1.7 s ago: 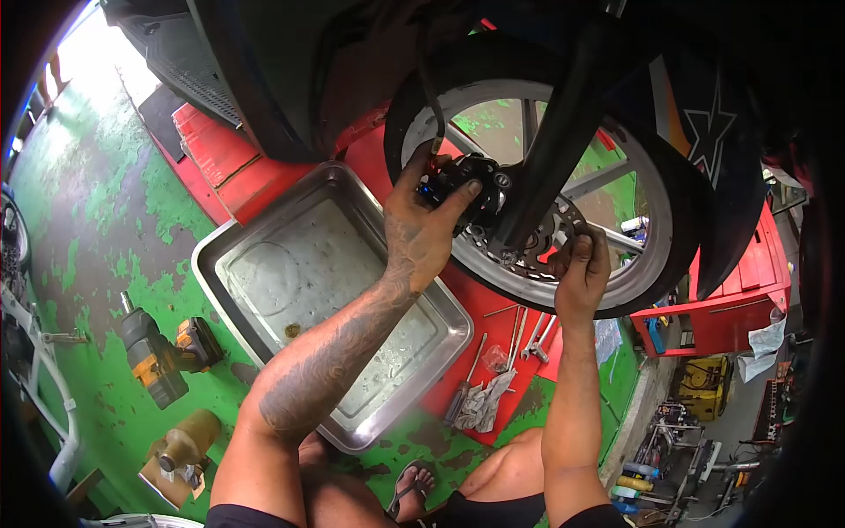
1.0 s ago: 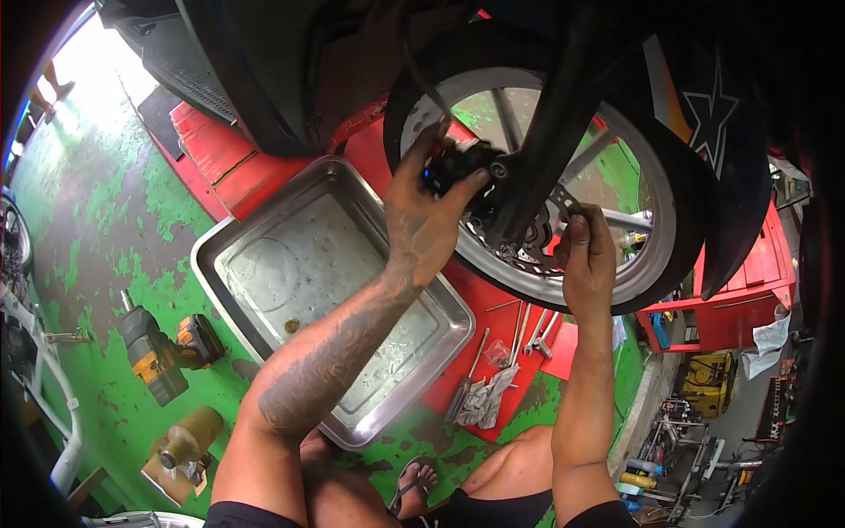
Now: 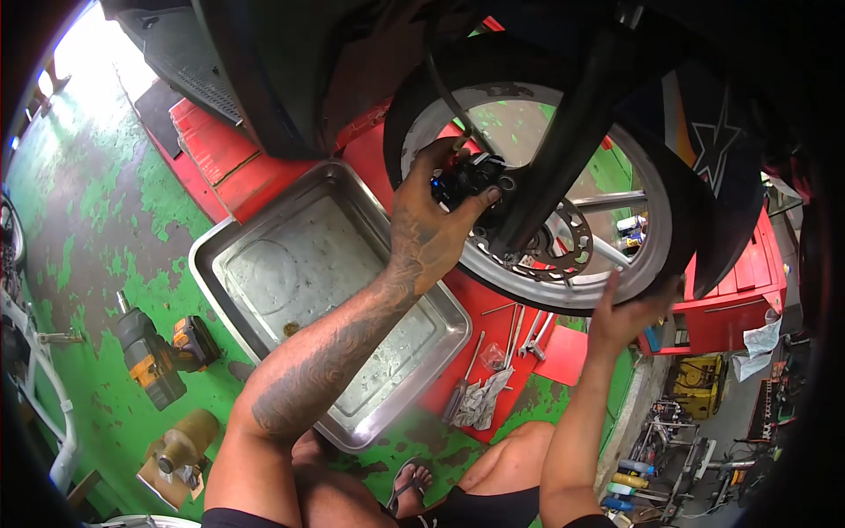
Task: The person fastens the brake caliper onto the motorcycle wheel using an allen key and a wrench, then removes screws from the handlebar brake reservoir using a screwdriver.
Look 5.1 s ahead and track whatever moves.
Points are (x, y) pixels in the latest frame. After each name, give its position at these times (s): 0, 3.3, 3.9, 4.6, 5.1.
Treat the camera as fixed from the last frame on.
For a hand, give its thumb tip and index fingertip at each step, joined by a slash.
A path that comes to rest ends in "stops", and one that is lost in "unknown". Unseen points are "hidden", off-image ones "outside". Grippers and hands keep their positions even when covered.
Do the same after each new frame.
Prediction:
black brake caliper: (473, 182) hidden hidden (511, 217) (521, 222)
motorcycle front wheel: (544, 182) (523, 189) stops
black-handled screwdriver: (463, 383) (238, 435) (243, 436) (299, 478) hidden
left hand: (488, 194)/(453, 142) (558, 259)/(539, 196) (543, 249)/(528, 204) (521, 230)/(502, 172) (533, 234)/(503, 184)
right hand: (625, 272)/(677, 274) (222, 486)/(222, 484) (245, 468)/(243, 465) (379, 515)/(365, 503) (488, 414)/(483, 407)

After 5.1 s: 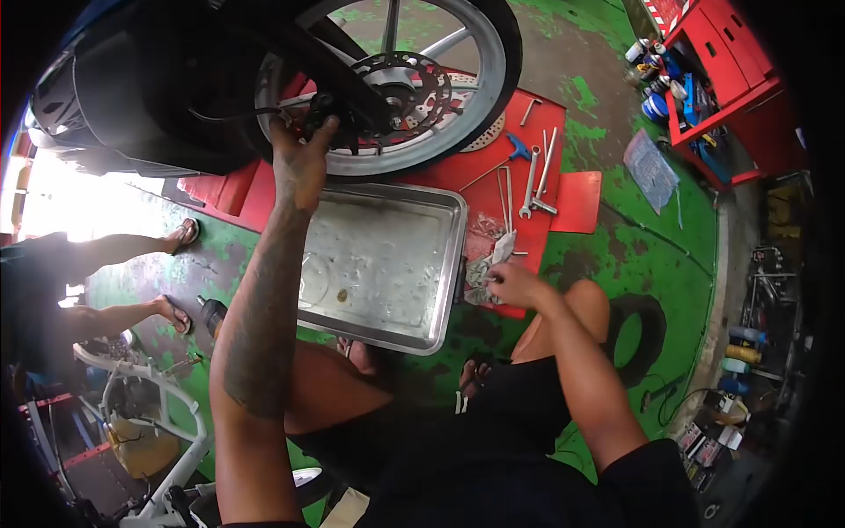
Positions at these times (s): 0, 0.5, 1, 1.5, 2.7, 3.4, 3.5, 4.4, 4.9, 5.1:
black brake caliper: (330, 116) (321, 115) (320, 114) (310, 114) (300, 117) (302, 116) (307, 116) (324, 113) (318, 119) (318, 117)
silver caliper bolt: hidden (497, 258) (340, 121) (320, 104) (325, 104) (320, 106) (317, 106) hidden hidden hidden
left hand: (335, 119)/(304, 106) (332, 118)/(299, 102) (328, 124)/(293, 114) (327, 130)/(297, 115) (316, 128)/(289, 121) (317, 131)/(294, 126) (319, 132)/(298, 127) (332, 138)/(312, 105) (323, 132)/(311, 109) (324, 131)/(313, 104)
right hand: (489, 283)/(488, 278) (496, 258)/(495, 248) (340, 137)/(338, 116) (331, 115)/(307, 104) (334, 114)/(311, 101) (334, 115)/(310, 102) (329, 115)/(305, 102) (339, 117)/(318, 106) (321, 116)/(308, 103) (326, 115)/(318, 102)

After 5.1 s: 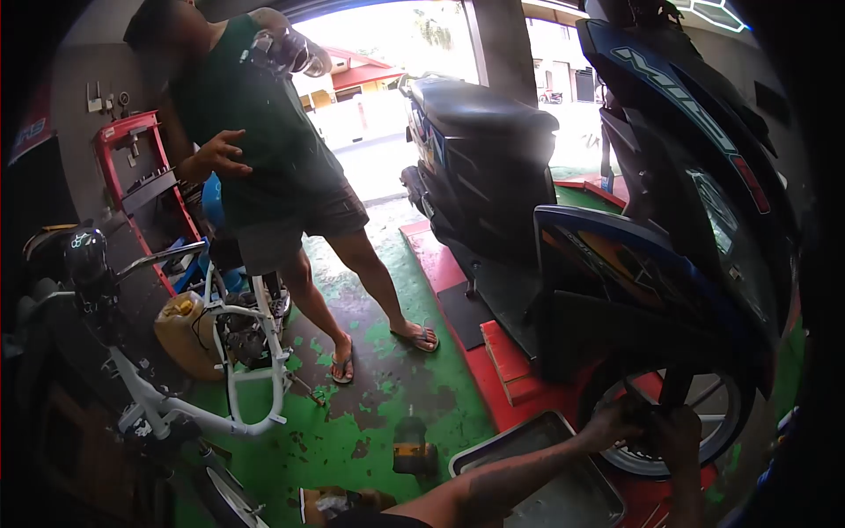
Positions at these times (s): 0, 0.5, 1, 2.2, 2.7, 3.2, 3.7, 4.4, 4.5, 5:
silver caliper bolt: hidden hidden hidden outside outside outside outside outside outside (596, 512)
left hand: (638, 429)/(644, 406) (636, 427)/(643, 401) (634, 425)/(642, 402) (636, 428)/(627, 409) (635, 427)/(630, 406) (637, 432)/(635, 402) (636, 437)/(631, 401) (632, 434)/(626, 400) (634, 435)/(628, 402) (590, 519)/(601, 506)
right hand: (654, 426)/(659, 417) (655, 428)/(658, 415) (652, 426)/(654, 414) (651, 421)/(653, 411) (652, 425)/(651, 410) outside outside outside outside (598, 516)/(595, 509)

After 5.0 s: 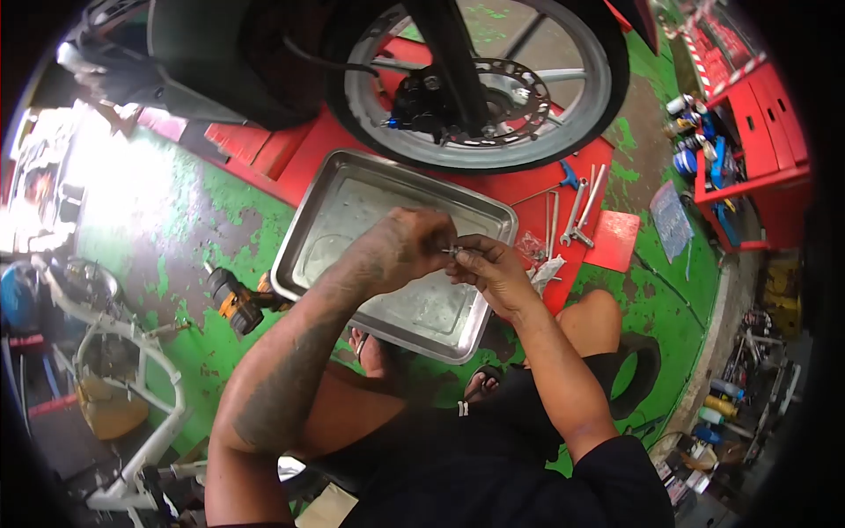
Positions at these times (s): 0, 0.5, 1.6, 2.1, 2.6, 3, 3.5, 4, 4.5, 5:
silver caliper bolt: (452, 251) (478, 242) (450, 143) (453, 134) (450, 137) (447, 136) (443, 128) stops
left hand: (448, 266)/(450, 241) (204, 395)/(195, 390) (353, 119)/(330, 104) (420, 117)/(395, 79) (417, 115)/(399, 82) (418, 116)/(405, 82) (421, 117)/(409, 82) (396, 168)/(379, 139) (401, 212)/(382, 173) (405, 228)/(396, 186)
right hand: (460, 253)/(452, 245) (483, 237)/(473, 226) (454, 147)/(462, 149) (453, 132)/(455, 139) (451, 133)/(438, 143) (449, 130)/(438, 142) (457, 144)/(443, 157) (544, 201)/(548, 210) (531, 201)/(536, 202) (585, 203)/(587, 202)

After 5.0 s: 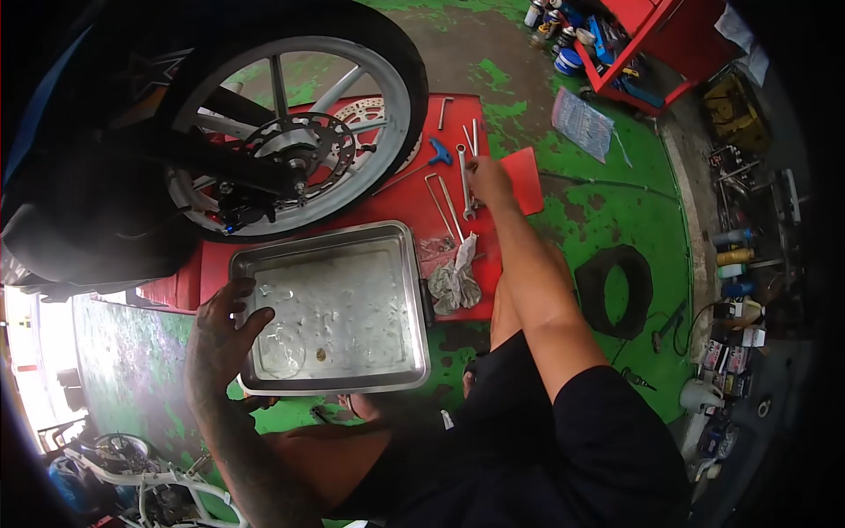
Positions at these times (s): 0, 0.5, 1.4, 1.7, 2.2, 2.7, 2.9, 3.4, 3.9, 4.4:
long silver allen key: (475, 143) (480, 175) (453, 261) (279, 299) (269, 269) (267, 264) (261, 266) (266, 270) (262, 270) (272, 261)
left hand: (269, 315)/(250, 284) (274, 331)/(253, 295) (388, 358)/(366, 320) (295, 372)/(283, 373) (268, 316)/(290, 314) (261, 309)/(285, 305) (253, 312)/(275, 302) (253, 313)/(283, 313) (256, 317)/(279, 314) (279, 320)/(264, 307)
right hand: (466, 169)/(469, 167) (483, 176)/(485, 170) (414, 314)/(410, 307) (275, 299)/(269, 299) (261, 265)/(265, 265) (261, 257)/(266, 259) (258, 254)/(260, 258) (264, 250)/(256, 254) (268, 246)/(257, 243) (279, 221)/(268, 200)

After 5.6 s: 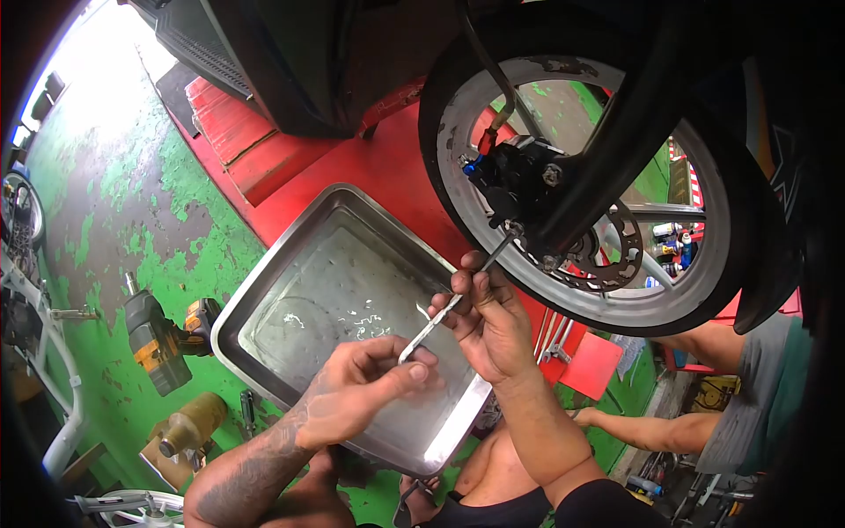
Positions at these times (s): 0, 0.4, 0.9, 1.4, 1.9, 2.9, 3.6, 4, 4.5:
long silver allen key: (454, 301) (453, 300) (459, 298) (460, 301) (449, 308) (459, 264) (472, 266) (469, 267) (416, 318)
left hand: (419, 370)/(421, 355) (399, 343)/(413, 354) (402, 345)/(443, 378) (405, 369)/(415, 352) (403, 392)/(405, 380) (393, 372)/(392, 308) (381, 311)/(402, 344) (375, 321)/(400, 323) (276, 287)/(307, 310)
right hand: (486, 274)/(465, 260) (487, 275)/(468, 258) (487, 277)/(470, 250) (490, 279)/(471, 250) (473, 291)/(450, 271) (525, 224)/(498, 190) (536, 224)/(507, 189) (531, 229)/(503, 197) (494, 317)/(458, 286)

